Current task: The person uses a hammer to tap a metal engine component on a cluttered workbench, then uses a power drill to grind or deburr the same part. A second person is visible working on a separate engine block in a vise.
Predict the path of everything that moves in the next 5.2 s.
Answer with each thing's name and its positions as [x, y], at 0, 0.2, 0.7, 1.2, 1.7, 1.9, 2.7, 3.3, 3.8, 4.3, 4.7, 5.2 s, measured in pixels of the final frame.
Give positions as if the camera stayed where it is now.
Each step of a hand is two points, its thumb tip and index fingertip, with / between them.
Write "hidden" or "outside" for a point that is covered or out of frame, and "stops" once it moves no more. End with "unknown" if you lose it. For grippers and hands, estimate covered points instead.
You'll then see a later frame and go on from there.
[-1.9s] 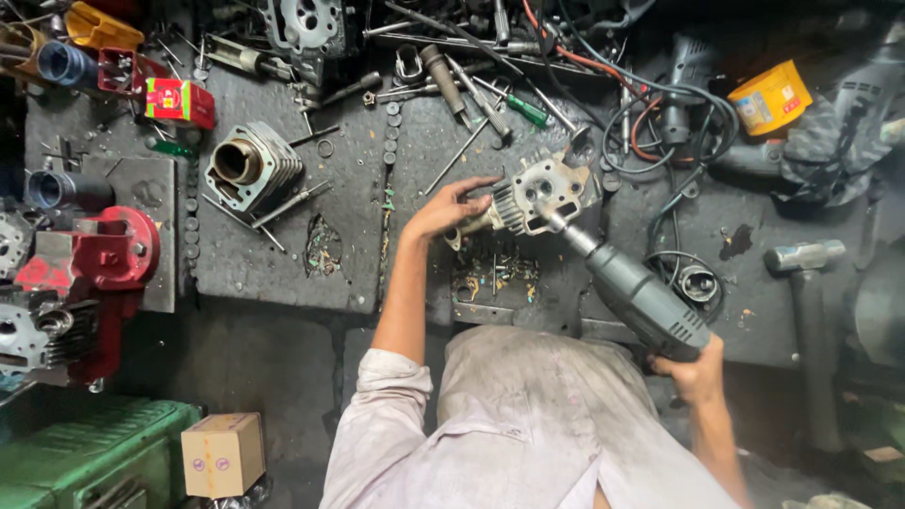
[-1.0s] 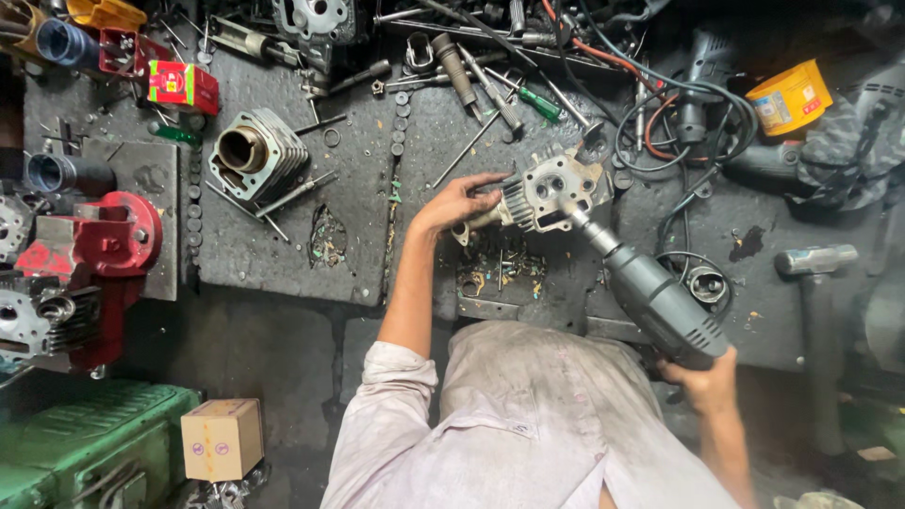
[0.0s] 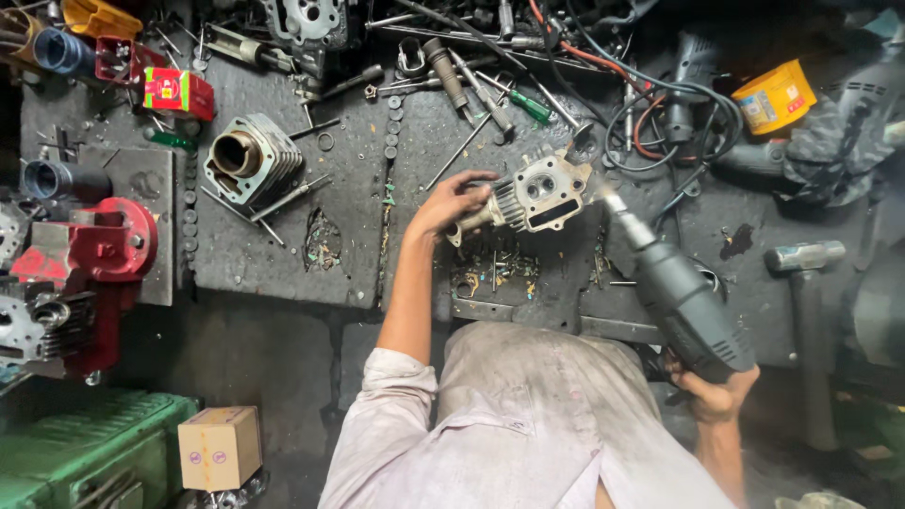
grey corded power drill: [682, 300] [628, 297] [630, 305] [657, 270] [547, 195] [489, 192] [616, 250] [699, 307] [621, 292] [561, 264] [547, 245] [581, 175]
finned cylinder head with intake pipe: [540, 192] [543, 190] [542, 195] [531, 209] [529, 219] [530, 221] [530, 210] [514, 214] [449, 162] [445, 166] [455, 161] [457, 157]
left hand: [489, 190]/[494, 176] [448, 186]/[471, 176] [451, 201]/[465, 199] [424, 130]/[469, 131] [441, 134]/[457, 146] [436, 138]/[450, 147] [435, 172]/[435, 168] [513, 132]/[491, 139] [418, 94]/[396, 113] [446, 101]/[423, 114] [448, 95]/[421, 107] [451, 92]/[424, 103]
right hand: [678, 376]/[689, 338] [649, 363]/[664, 305] [647, 371]/[658, 313] [705, 340]/[698, 273] [606, 191]/[572, 157] [544, 178]/[551, 163] [696, 316]/[667, 230] [699, 384]/[705, 349] [650, 356]/[658, 288] [593, 317]/[585, 247] [608, 272]/[556, 201] [654, 224]/[610, 157]

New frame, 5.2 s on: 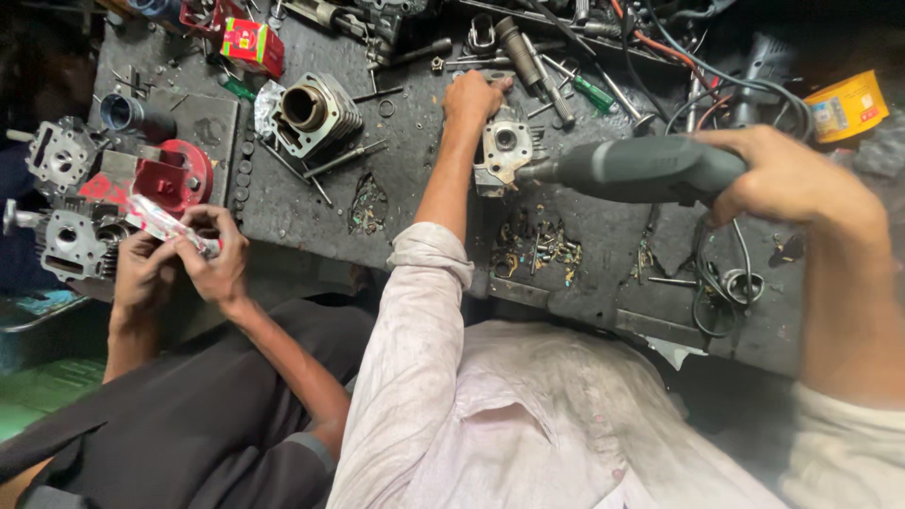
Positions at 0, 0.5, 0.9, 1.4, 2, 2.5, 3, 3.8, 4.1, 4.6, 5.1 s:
grey corded power drill: [643, 170] [601, 250] [594, 265] [569, 279] [558, 284] [596, 281] [652, 223] [624, 261] [614, 243] [626, 228] [563, 283]
left hand: [511, 81]/[481, 91] [509, 80]/[479, 89] [508, 87]/[479, 94] [515, 84]/[488, 89] [520, 80]/[491, 85] [518, 82]/[489, 85] [513, 76]/[485, 83] [516, 89]/[489, 95] [516, 89]/[489, 95] [517, 89]/[491, 96] [524, 89]/[499, 95]
right hand: [714, 226]/[676, 155] [627, 320]/[623, 256] [602, 332]/[594, 309] [551, 350]/[555, 327] [548, 360]/[595, 293] [593, 349]/[628, 276] [716, 296]/[685, 228] [631, 332]/[639, 281] [666, 285]/[638, 207] [690, 269]/[635, 185] [576, 341]/[600, 274]

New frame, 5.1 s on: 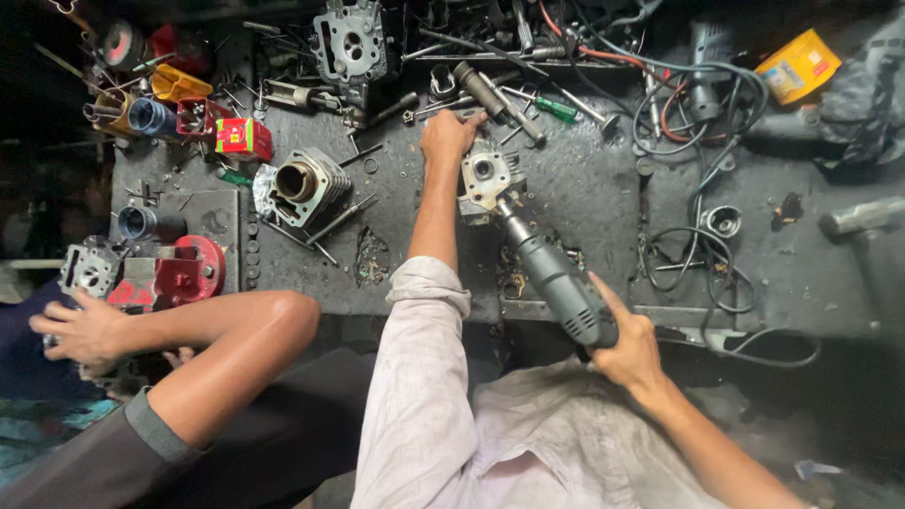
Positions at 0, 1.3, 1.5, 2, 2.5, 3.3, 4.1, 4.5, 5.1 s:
grey corded power drill: [560, 286] [590, 282] [585, 277] [597, 269] [604, 254] [617, 240] [662, 277] [614, 235] [609, 242]
right hand: [588, 341]/[592, 268] [601, 354]/[592, 322] [608, 340]/[609, 283] [622, 329]/[605, 309] [628, 316]/[614, 297] [649, 298]/[641, 260] [699, 340]/[697, 263] [651, 295]/[626, 236] [661, 297]/[624, 239]

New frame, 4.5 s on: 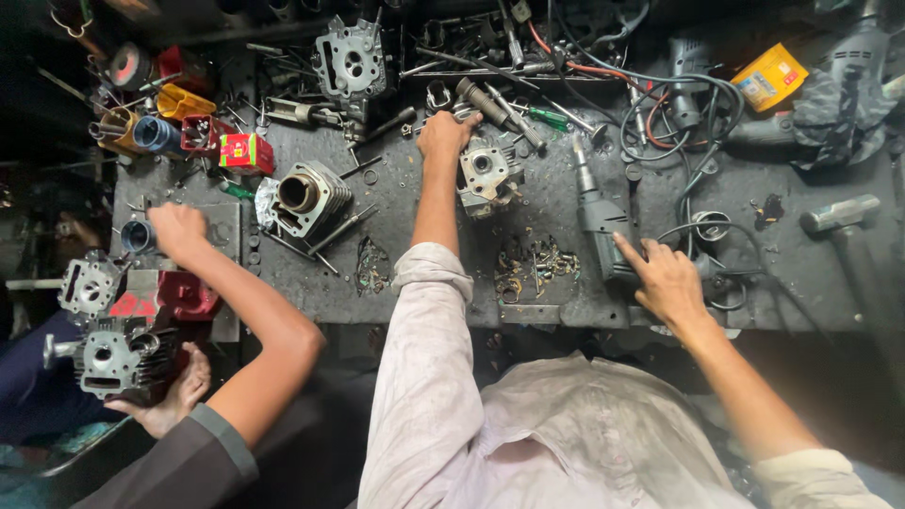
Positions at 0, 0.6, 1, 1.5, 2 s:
left hand: [481, 115]/[458, 128] [482, 115]/[459, 130] [478, 114]/[454, 131] [454, 278]/[452, 275] [526, 385]/[524, 384]
right hand: [644, 291]/[617, 232] [653, 292]/[615, 236] [642, 301]/[627, 244] [643, 294]/[636, 253] [636, 251]/[629, 222]

